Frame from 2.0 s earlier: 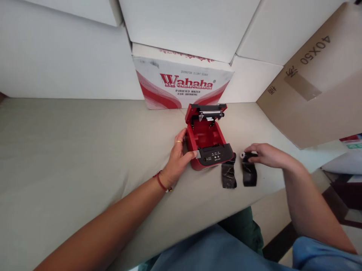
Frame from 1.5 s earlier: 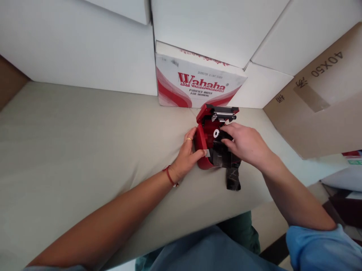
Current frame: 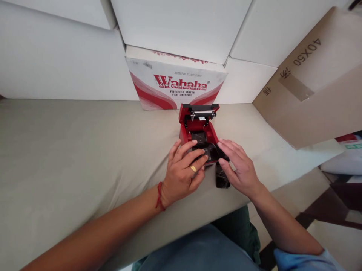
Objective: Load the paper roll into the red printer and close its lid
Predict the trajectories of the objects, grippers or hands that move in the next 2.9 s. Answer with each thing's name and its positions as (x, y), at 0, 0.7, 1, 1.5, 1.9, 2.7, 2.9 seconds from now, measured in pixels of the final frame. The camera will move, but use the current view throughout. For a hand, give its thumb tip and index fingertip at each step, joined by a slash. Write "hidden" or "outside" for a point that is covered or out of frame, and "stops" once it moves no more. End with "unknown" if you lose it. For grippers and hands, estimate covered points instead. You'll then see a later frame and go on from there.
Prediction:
red and black printer lid: (199, 112) (199, 112) (201, 123) (199, 133) (199, 132) (200, 112) (200, 112)
black paper roll with white core: (199, 139) (200, 138) (201, 142) (207, 152) (209, 150) (205, 154) (206, 154)
left hand: (200, 167)/(212, 159) (201, 164)/(209, 162) (202, 164)/(209, 161) (199, 165)/(208, 162) (202, 164)/(201, 140) (189, 149)/(177, 121) (189, 150)/(178, 125)
right hand: (221, 161)/(213, 145) (227, 97)/(214, 92) (224, 114)/(209, 118) (219, 147)/(208, 142) (220, 147)/(209, 142) (218, 165)/(210, 156) (221, 168)/(213, 157)

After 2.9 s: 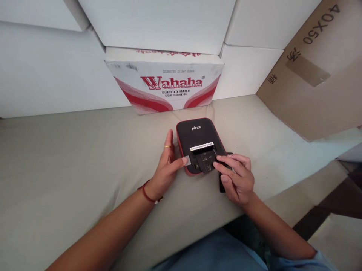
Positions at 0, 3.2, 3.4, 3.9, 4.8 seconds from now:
red and black printer lid: (198, 135) (198, 135) (198, 135) (198, 135) (196, 119)
black paper roll with white core: (205, 160) (240, 172) stops
black paper roll with white core: (222, 185) (198, 136) (198, 138) (195, 143) (196, 144)
right hand: (223, 175)/(213, 164) (203, 138)/(200, 134) (201, 136)/(195, 133) (216, 175)/(202, 162) (223, 101)/(205, 107)

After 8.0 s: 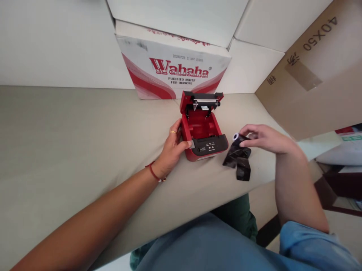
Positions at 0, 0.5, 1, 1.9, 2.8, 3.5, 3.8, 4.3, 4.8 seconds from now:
red and black printer lid: (201, 101) (201, 101) (201, 101) (201, 101) (201, 101) (202, 118) (202, 121) stops
black paper roll with white core: (244, 167) (243, 152) (216, 128) (198, 131) (201, 130) (205, 142) (206, 144) stops
black paper roll with white core: (240, 142) (228, 118) stops
right hand: (239, 145)/(239, 137) (242, 152)/(238, 147) (219, 132)/(211, 123) (205, 129)/(197, 126) (232, 130)/(224, 121) (224, 123)/(209, 122) (218, 135)/(209, 132) (220, 144)/(208, 138) (219, 149)/(212, 139)

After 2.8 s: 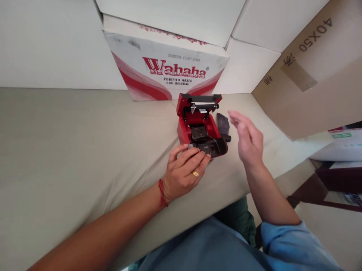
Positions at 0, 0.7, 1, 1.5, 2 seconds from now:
red and black printer lid: (199, 103) (200, 122) (200, 125) stops
black paper roll with white core: (199, 134) (205, 147) (206, 148) (210, 148) (212, 146)
left hand: (202, 161)/(211, 158) (201, 160)/(216, 158) (203, 161)/(213, 162) (199, 164)/(207, 152) (186, 145)/(182, 122)
right hand: (232, 135)/(223, 125) (223, 128)/(208, 126) (218, 139)/(207, 136) (219, 148)/(207, 142) (219, 154)/(212, 144)

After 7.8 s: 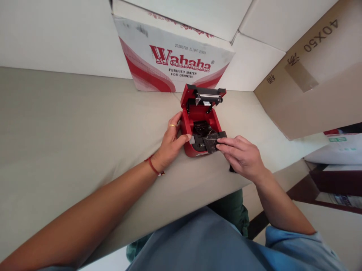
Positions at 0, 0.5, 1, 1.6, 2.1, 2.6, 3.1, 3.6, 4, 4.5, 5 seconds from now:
red and black printer lid: (204, 96) (204, 96) (204, 96) (204, 111) (203, 118) (203, 116) (203, 96) stops
black paper roll with white core: (202, 130) (203, 130) (203, 129) (205, 135) (208, 143) (209, 141) (210, 139) (209, 140) (202, 129) (200, 127) (243, 129)
right hand: (224, 151)/(214, 148) (222, 154)/(213, 144) (241, 105)/(234, 89) (225, 110)/(213, 105) (218, 133)/(209, 130) (215, 136)/(211, 129) (221, 150)/(213, 141) (220, 148)/(211, 144) (215, 121)/(212, 130) (204, 126)/(197, 124) (248, 129)/(240, 126)

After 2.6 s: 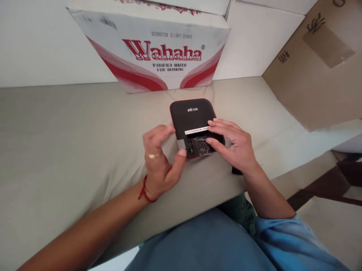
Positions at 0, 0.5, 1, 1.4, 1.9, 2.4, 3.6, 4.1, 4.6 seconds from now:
red and black printer lid: (193, 117) (190, 93) stops
black paper roll with white core: (236, 171) (236, 171) (236, 171) (236, 171) (236, 171) (236, 171) (204, 121) (195, 125) (194, 127)
black paper roll with white core: (201, 145) (200, 144) (201, 145) (193, 131) (196, 126) (244, 127) (218, 163) (218, 163) hidden
left hand: (182, 150)/(176, 128) (182, 145)/(170, 109) (183, 145)/(174, 112) stops
right hand: (208, 139)/(204, 132) (214, 157)/(203, 147) (214, 154)/(203, 149) (206, 122)/(205, 132) (198, 127)/(193, 124) (249, 127)/(241, 123) (204, 126)/(197, 119) (195, 124)/(185, 117) (208, 167)/(194, 151)

